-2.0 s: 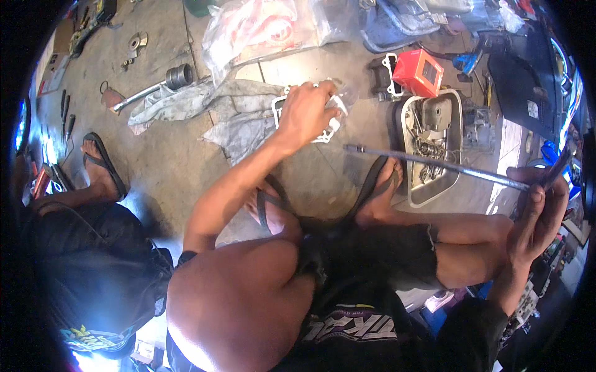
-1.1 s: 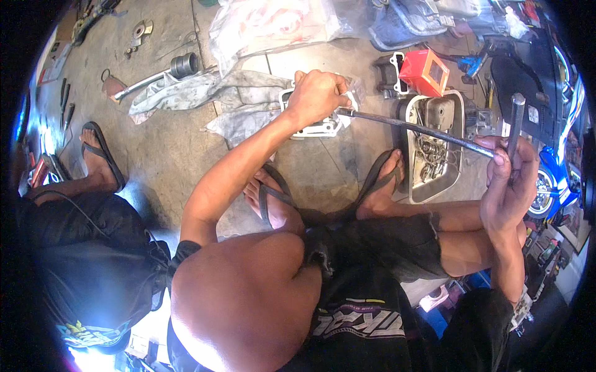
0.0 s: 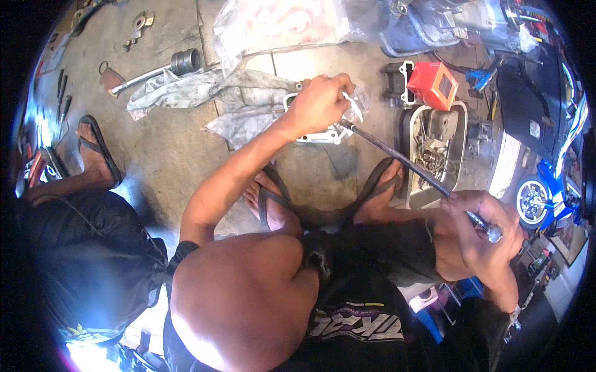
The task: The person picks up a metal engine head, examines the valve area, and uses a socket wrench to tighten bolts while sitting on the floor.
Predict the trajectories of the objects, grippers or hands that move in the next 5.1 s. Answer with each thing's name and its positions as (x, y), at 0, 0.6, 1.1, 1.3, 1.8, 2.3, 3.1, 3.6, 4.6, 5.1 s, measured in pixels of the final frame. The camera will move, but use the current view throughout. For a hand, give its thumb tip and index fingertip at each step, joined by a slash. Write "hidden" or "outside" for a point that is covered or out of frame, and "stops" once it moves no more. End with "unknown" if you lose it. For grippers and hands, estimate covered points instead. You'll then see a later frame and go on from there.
T-handle socket wrench: (414, 167) (431, 154) (434, 160) (437, 157) (480, 132) (440, 160) (433, 158) (430, 150) (438, 155) (443, 156)
small plastic parts packet with red label: (356, 104) (352, 106) (352, 104) (355, 104) (351, 120) (347, 99) (349, 101) (346, 98) (331, 97) (331, 97)
left hand: (346, 100)/(346, 90) (339, 109)/(346, 100) (338, 121)/(341, 115) (341, 111)/(349, 98) (319, 136)/(334, 131) (319, 127)/(330, 122) (317, 130)/(329, 123) (316, 129)/(327, 121) (438, 166)/(430, 145) (430, 161)/(419, 147)
right hand: (450, 206)/(456, 202) (471, 184)/(480, 178) (478, 197)/(487, 194) (486, 194)/(494, 191) (520, 184)/(525, 190) (486, 202)/(497, 198) (472, 192)/(483, 183) (474, 180)/(485, 171) (468, 151)/(481, 145) (520, 191)/(540, 97)

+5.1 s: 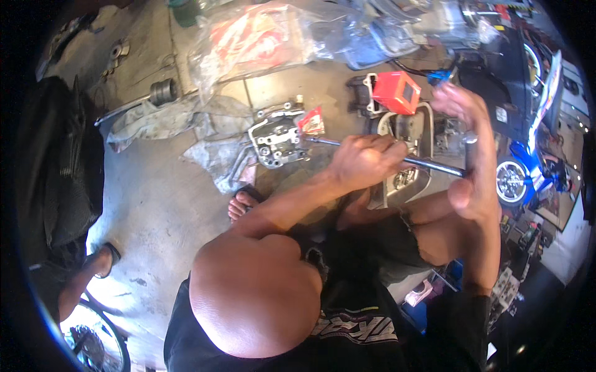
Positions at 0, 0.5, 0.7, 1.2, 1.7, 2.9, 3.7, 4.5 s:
T-handle socket wrench: (410, 159) (401, 158) (407, 160) (408, 159) (400, 170) (407, 161) (372, 165) (365, 162)
small plastic parts packet with red label: (311, 123) (311, 123) (311, 123) (311, 123) (321, 105) (295, 135) (288, 137) (284, 122)
left hand: (400, 163)/(387, 153) (389, 149)/(381, 139) (396, 163)/(391, 150) (287, 100)/(281, 98) (306, 107)/(309, 77) (287, 128)/(285, 117) (285, 121)/(291, 115) (324, 157)/(326, 142)
right hand: (480, 177)/(491, 97) (447, 191)/(501, 68) (443, 169)/(450, 132) (468, 167)/(464, 163) (451, 170)/(450, 165) (477, 162)/(471, 158) (445, 158)/(437, 147) (422, 167)/(410, 152)

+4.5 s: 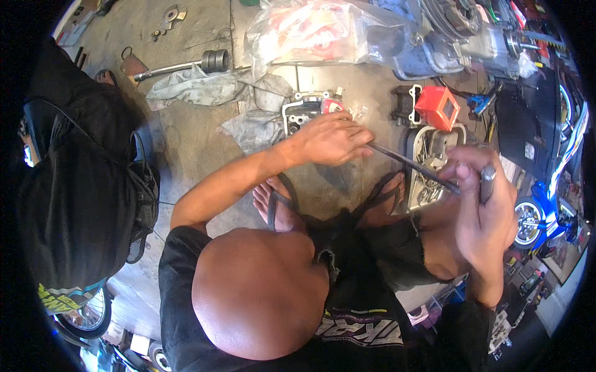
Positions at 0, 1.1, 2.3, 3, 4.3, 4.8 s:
T-handle socket wrench: (406, 163) (434, 160) (388, 137) (461, 171) (437, 138) (415, 167)
metal engine cylinder head: (304, 113) (304, 113) (304, 113) (304, 113) (332, 135) (338, 156)
small plastic parts packet with red label: (339, 108) (339, 108) (339, 108) (327, 86) (305, 82) (305, 82)
left hand: (365, 153)/(369, 140) (378, 148)/(374, 140) (355, 138)/(354, 131) (332, 82)/(327, 76) (322, 173)/(318, 112) (338, 195)/(315, 120)
right hand: (461, 172)/(453, 154) (445, 204)/(476, 92) (414, 191)/(449, 108) (479, 173)/(475, 169) (458, 153)/(455, 152) (440, 168)/(438, 173)

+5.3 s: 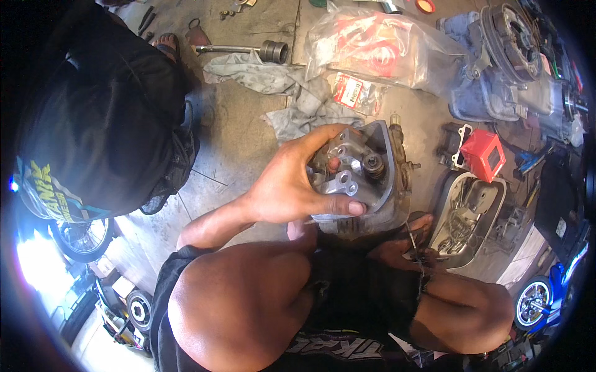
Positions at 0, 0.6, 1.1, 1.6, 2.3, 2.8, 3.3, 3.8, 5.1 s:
T-handle socket wrench: (413, 241) (410, 214) stops
metal engine cylinder head: (361, 177) (317, 157) (301, 163) (314, 162) (331, 164) (282, 112) (317, 134) (338, 141) (329, 141)
small plastic parts packet with red label: (356, 93) (356, 93) (370, 98) (421, 155) (439, 158) (411, 119) (405, 162) stops
grey cloth rag: (291, 93) (291, 93) (291, 93) (291, 93) (291, 93) (291, 93) (367, 134) (391, 143) (383, 123)
left hand: (356, 214)/(355, 135) (305, 190)/(314, 136) (287, 207)/(271, 134) (262, 164)/(290, 128) (288, 173)/(314, 137) (245, 147)/(239, 91) (294, 169)/(278, 114) (320, 171)/(307, 121) (300, 166)/(292, 113)
right hand: (448, 292)/(446, 294) (438, 252)/(446, 244) (394, 117)/(386, 100) (426, 158)/(425, 146) (430, 160)/(434, 152) (392, 131)/(394, 116) (385, 136)/(394, 126) (402, 146)/(411, 134) (405, 148)/(412, 140)

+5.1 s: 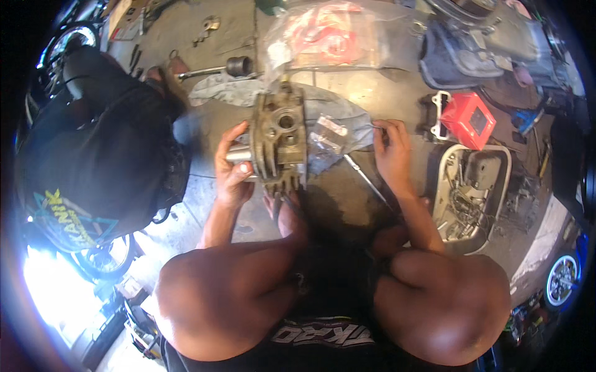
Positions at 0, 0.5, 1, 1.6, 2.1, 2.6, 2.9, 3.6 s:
metal engine cylinder head: (276, 139) (276, 138) (275, 139) (280, 126) (273, 134) (267, 133) (265, 133) (261, 134)
small plastic parts packet with red label: (329, 136) (329, 136) (329, 136) (329, 136) (329, 136) (319, 162) (325, 167) hidden
grey cloth rag: (326, 110) (328, 109) (321, 109) (323, 111) (320, 120) (307, 123) stops
left hand: (245, 167)/(242, 122) (249, 166)/(239, 126) (255, 165)/(245, 127) (256, 153)/(243, 112) (255, 160)/(242, 123) (250, 158)/(236, 123) (252, 153)/(235, 121) (259, 147)/(244, 123)
right hand: (374, 131)/(378, 121) (371, 134)/(375, 122) (358, 134)/(354, 119) (362, 142)/(358, 131) (360, 150)/(363, 142) (331, 185)/(324, 176) (333, 173)/(327, 165) (334, 149)/(332, 143)

